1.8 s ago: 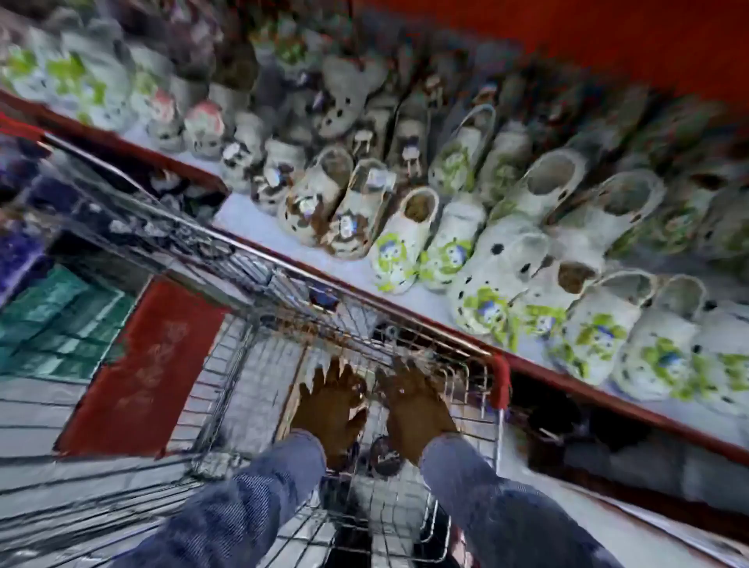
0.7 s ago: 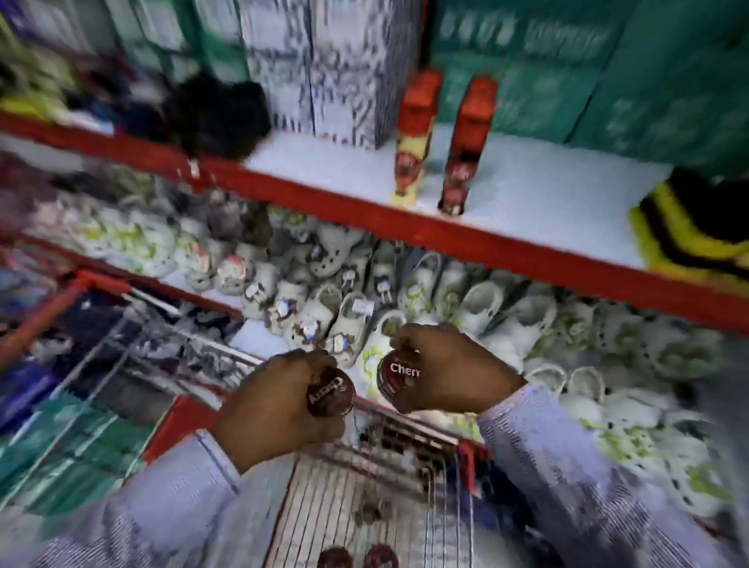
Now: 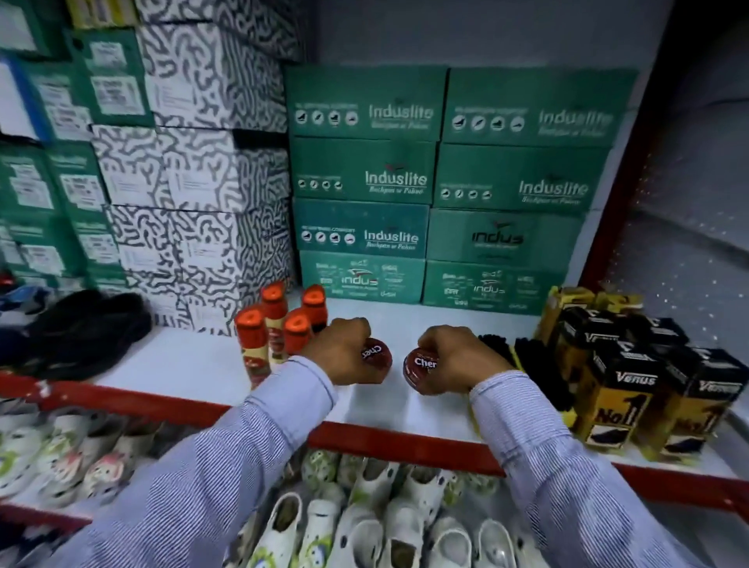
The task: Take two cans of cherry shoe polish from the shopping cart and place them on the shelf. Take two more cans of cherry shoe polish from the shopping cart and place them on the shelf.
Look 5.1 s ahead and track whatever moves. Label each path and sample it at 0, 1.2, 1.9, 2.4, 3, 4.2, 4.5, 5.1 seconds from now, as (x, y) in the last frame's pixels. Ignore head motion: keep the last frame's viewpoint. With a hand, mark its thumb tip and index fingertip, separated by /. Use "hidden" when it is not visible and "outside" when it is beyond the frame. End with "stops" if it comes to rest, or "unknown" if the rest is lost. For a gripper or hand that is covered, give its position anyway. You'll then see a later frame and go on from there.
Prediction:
round Cherry shoe polish tin: hidden hidden hidden outside outside (372, 391) stops
round Cherry shoe polish tin: outside outside outside outside outside (416, 395) stops
left hand: (383, 373)/(365, 342) (371, 413)/(380, 372) outside outside outside (392, 400)/(379, 362) (367, 411)/(371, 380) (369, 406)/(373, 384)
right hand: (419, 381)/(425, 354) (398, 411)/(399, 355) outside outside outside (406, 395)/(420, 388) (415, 421)/(406, 398) (427, 412)/(409, 385)

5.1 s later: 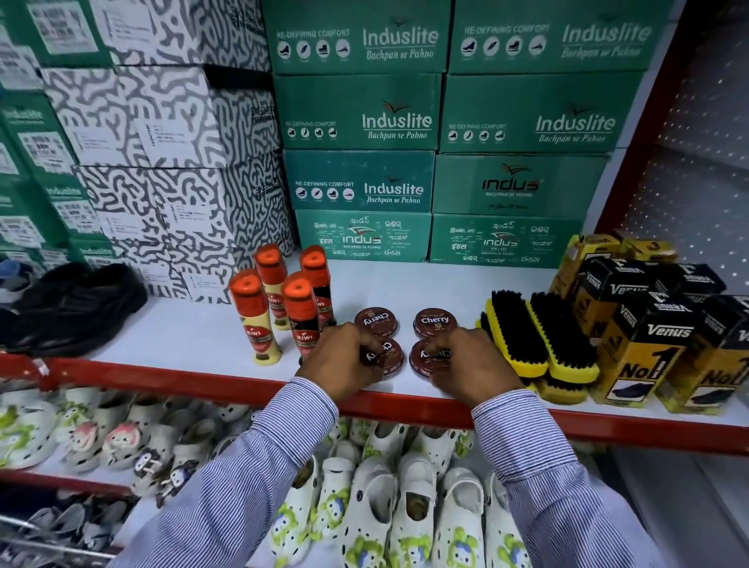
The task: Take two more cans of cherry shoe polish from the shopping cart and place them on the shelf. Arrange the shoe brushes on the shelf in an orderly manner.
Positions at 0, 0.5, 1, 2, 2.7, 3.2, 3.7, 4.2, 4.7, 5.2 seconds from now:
left hand: (379, 369)/(382, 347) (383, 370)/(384, 348) (380, 326)/(389, 319) (382, 323)/(400, 311) (404, 358)/(391, 348) (404, 357)/(389, 352) (428, 354)/(425, 327) (526, 379)/(540, 320) (533, 372)/(537, 330) (664, 350)/(682, 276)
right hand: (440, 373)/(420, 346) (440, 374)/(423, 346) (429, 328)/(421, 333) (430, 336)/(420, 336) (423, 353)/(426, 351) (423, 355)/(425, 351) (470, 347)/(463, 316) (586, 388)/(559, 335) (581, 380)/(549, 331) outside

